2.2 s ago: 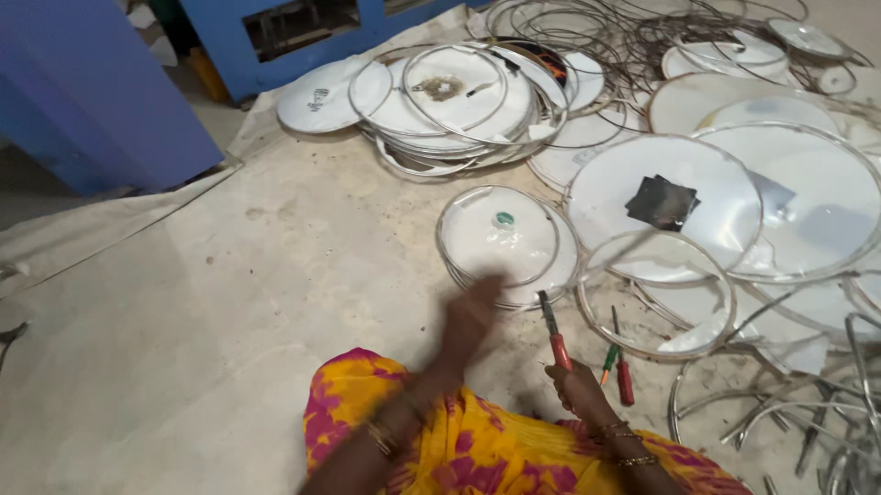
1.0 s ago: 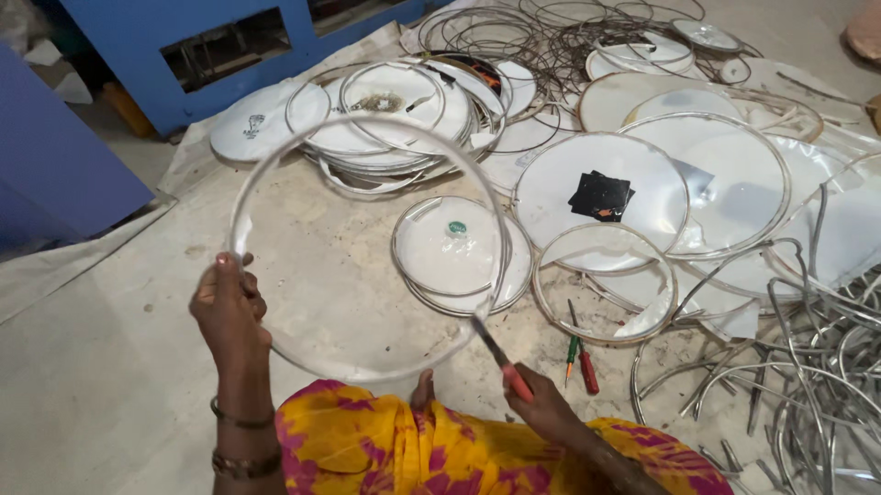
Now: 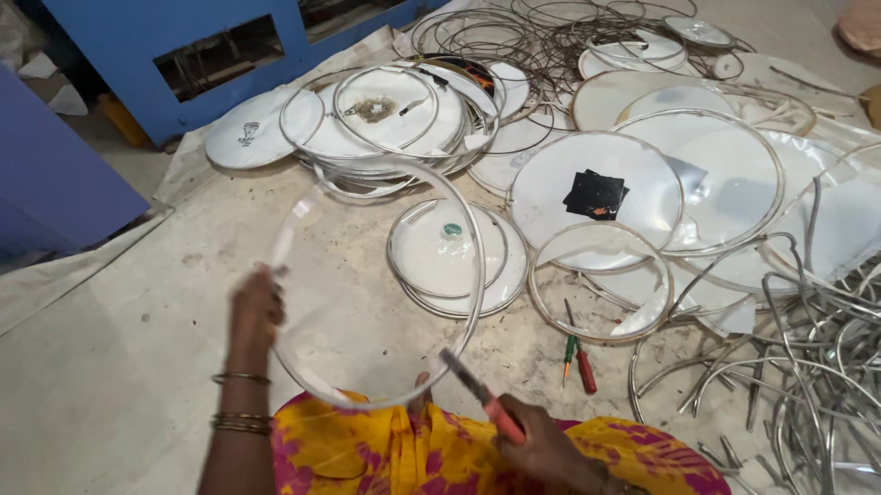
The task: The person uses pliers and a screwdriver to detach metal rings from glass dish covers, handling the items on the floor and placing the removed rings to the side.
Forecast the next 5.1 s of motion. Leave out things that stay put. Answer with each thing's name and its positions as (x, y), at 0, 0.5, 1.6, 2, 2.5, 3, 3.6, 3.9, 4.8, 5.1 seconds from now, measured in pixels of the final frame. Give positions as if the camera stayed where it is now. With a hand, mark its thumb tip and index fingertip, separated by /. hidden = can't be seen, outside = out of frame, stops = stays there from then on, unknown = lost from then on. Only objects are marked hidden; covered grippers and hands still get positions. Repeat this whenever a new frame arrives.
red-handled pliers: (489, 401) (460, 473) (476, 369) (392, 444) (471, 430) (497, 354) (456, 406) (389, 461) (481, 338) (476, 347)
large metal ring: (376, 282) (473, 370) (381, 271) (368, 325) (372, 314) (550, 370) (329, 277) (428, 369) (532, 341) (485, 296)
left hand: (267, 269)/(289, 276) (459, 388)/(474, 381) (271, 309)/(281, 318) (391, 366)/(406, 336) (298, 306)/(312, 304) (536, 453)/(541, 441) (220, 274)/(249, 279) (454, 388)/(479, 396) (512, 437)/(510, 417) (426, 360)/(433, 346)
right hand: (494, 435)/(492, 417) (467, 477)/(458, 439) (478, 402)/(484, 394) (416, 466)/(415, 440) (472, 442)/(466, 415) (492, 382)/(502, 394) (463, 431)/(465, 415) (401, 477)/(401, 449) (479, 362)/(487, 376) (474, 371)/(483, 379)

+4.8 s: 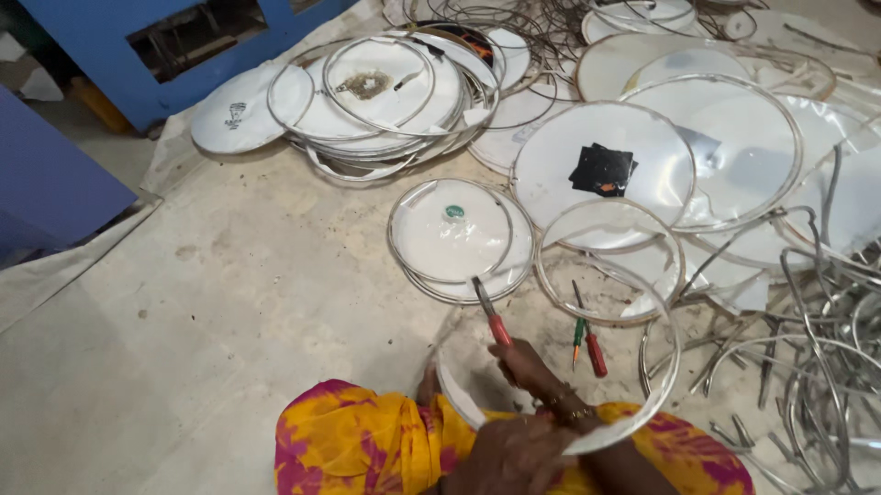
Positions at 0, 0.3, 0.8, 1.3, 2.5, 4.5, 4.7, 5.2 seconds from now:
red-handled pliers: (496, 323) (490, 332) (489, 400) (486, 470) (522, 335) (487, 339) (467, 394) (497, 434)
large metal ring: (557, 337) (504, 288) (384, 263) (474, 349) (430, 223) (329, 227) (346, 274) (480, 337)
left hand: (540, 440)/(537, 419) (444, 359)/(450, 343) (295, 251)/(328, 261) (439, 331)/(449, 328) (306, 271)/(331, 267) (182, 275)/(217, 269) (236, 273)/(262, 272) (480, 363)/(492, 359)
right hand: (494, 349)/(503, 362) (489, 357)/(499, 365) (486, 424)/(486, 396) (503, 478)/(493, 431) (522, 371)/(532, 365) (491, 374)/(499, 360) (481, 424)/(469, 389) (494, 462)/(480, 421)

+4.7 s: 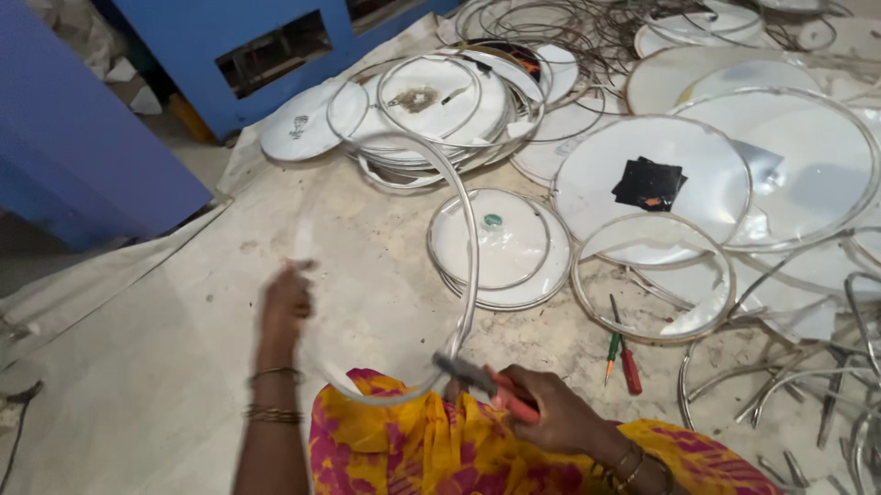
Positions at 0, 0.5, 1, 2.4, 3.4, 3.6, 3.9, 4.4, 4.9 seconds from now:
red-handled pliers: (493, 388) (521, 431) (556, 343) (546, 323) (483, 267) (471, 266) (455, 274) (450, 254) (424, 232)
large metal ring: (387, 268) (510, 339) (400, 231) (406, 309) (398, 296) (399, 295) (370, 324) (392, 299) (378, 283)
left hand: (290, 263)/(313, 264) (510, 367)/(522, 364) (259, 276)/(282, 272) (315, 303)/(296, 299) (396, 278)/(373, 288) (388, 286)/(361, 300) (368, 301)/(346, 307) (362, 291)/(341, 305) (342, 265)/(330, 284)
right hand: (505, 417)/(495, 384) (517, 458)/(505, 418) (560, 372)/(568, 366) (596, 350)/(591, 309) (537, 275)/(505, 232) (524, 273)/(489, 234) (497, 292)/(469, 246) (489, 269)/(453, 233) (460, 250)/(433, 203)

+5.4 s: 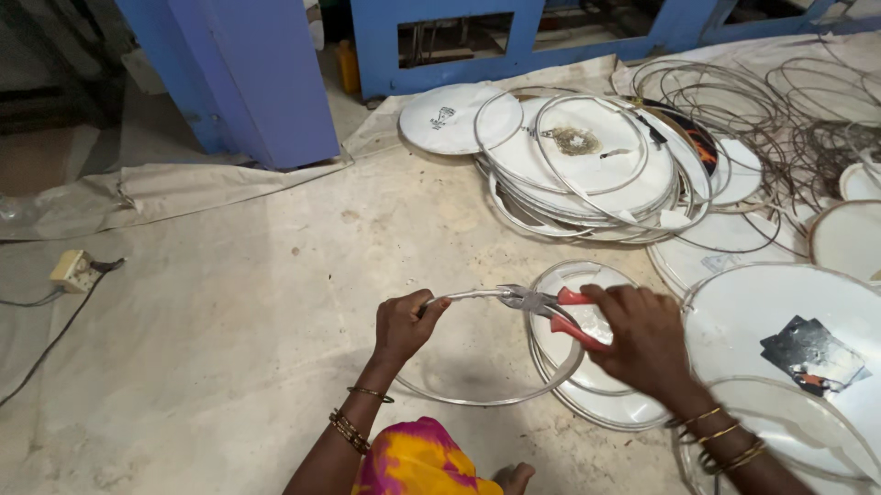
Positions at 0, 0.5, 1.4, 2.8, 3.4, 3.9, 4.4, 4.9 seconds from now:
red-handled pliers: (556, 308) (567, 322) (555, 328) (601, 370) (610, 417) (608, 430) (630, 447) outside
large metal ring: (482, 346) (493, 363) (483, 357) (488, 408) (538, 392) (527, 393) (512, 359) (499, 345)
left hand: (448, 298)/(427, 314) (449, 320)/(430, 332) (444, 313)/(428, 322) (459, 399)/(446, 401) (550, 340)/(585, 374) (609, 376)/(622, 374) (550, 321)/(566, 312) (507, 299)/(522, 285)
right hand: (584, 344)/(587, 292) (620, 366)/(581, 298) (593, 374)/(577, 296) (669, 364)/(643, 338) (652, 391)/(637, 379) (665, 418)/(640, 388) (689, 467)/(708, 462) outside

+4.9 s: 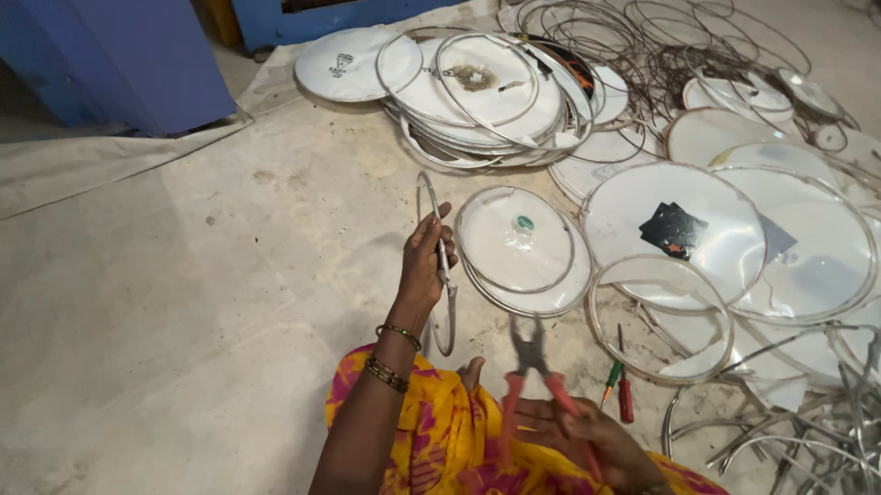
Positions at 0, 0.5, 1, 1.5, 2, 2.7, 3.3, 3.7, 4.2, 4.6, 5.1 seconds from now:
red-handled pliers: (534, 377) (465, 374) (455, 365) (443, 385) (447, 380) (447, 382) (445, 386) (466, 382) (493, 384) (494, 396) (464, 388)
large metal ring: (436, 264) (426, 265) (422, 263) (421, 270) (418, 269) (418, 270) (423, 267) (437, 267) (458, 276) (441, 268) (422, 269)
left hand: (437, 220)/(448, 207) (421, 236)/(431, 221) (415, 241)/(426, 225) (413, 246)/(423, 228) (405, 250)/(418, 233) (405, 252)/(420, 237) (413, 253)/(427, 245) (440, 241)/(438, 238) (468, 235)/(461, 241) (430, 209)/(421, 219) (406, 234)/(402, 224)
right hand: (566, 412)/(534, 379) (501, 394)/(487, 406) (474, 384)/(455, 378) (462, 425)/(425, 390) (469, 408)/(431, 387) (470, 412)/(434, 390) (466, 417)/(438, 392) (483, 405)/(441, 386) (506, 406)/(469, 378) (512, 420)/(467, 392) (480, 409)/(437, 383)

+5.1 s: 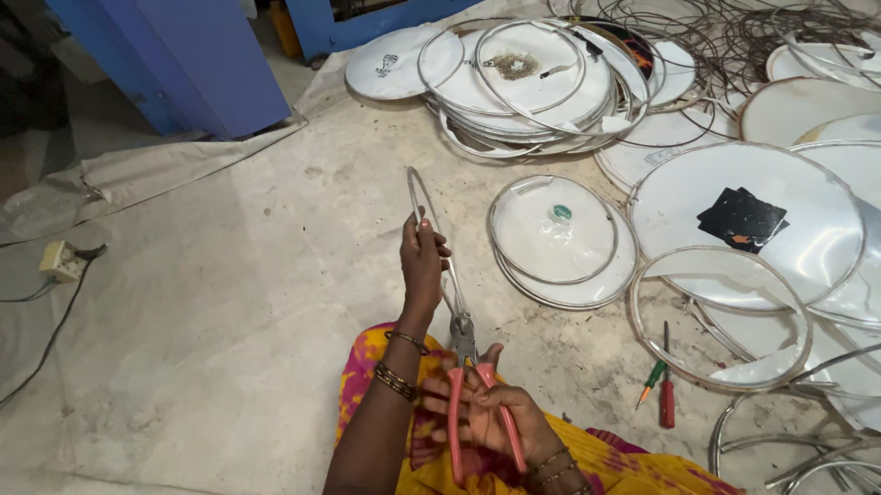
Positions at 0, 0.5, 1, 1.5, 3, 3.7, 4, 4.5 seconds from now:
red-handled pliers: (469, 374) (479, 342) (488, 368) (503, 360) (488, 335) (484, 357) (477, 359) (480, 351)
large metal ring: (436, 254) (445, 235) (452, 247) (444, 233) (460, 241) (448, 245) (441, 246) (452, 251)
left hand: (425, 220)/(426, 210) (447, 204)/(442, 206) (436, 167)/(434, 180) (441, 222)/(449, 217) (450, 160)/(445, 175) (433, 213)/(437, 201) (425, 212)/(431, 201) (447, 218)/(452, 207)
right hand: (482, 397)/(445, 367) (485, 346)/(455, 336) (498, 388)/(469, 369) (514, 376)/(476, 350) (492, 353)/(467, 347) (492, 378)/(455, 358) (483, 378)/(449, 355) (485, 372)/(450, 350)

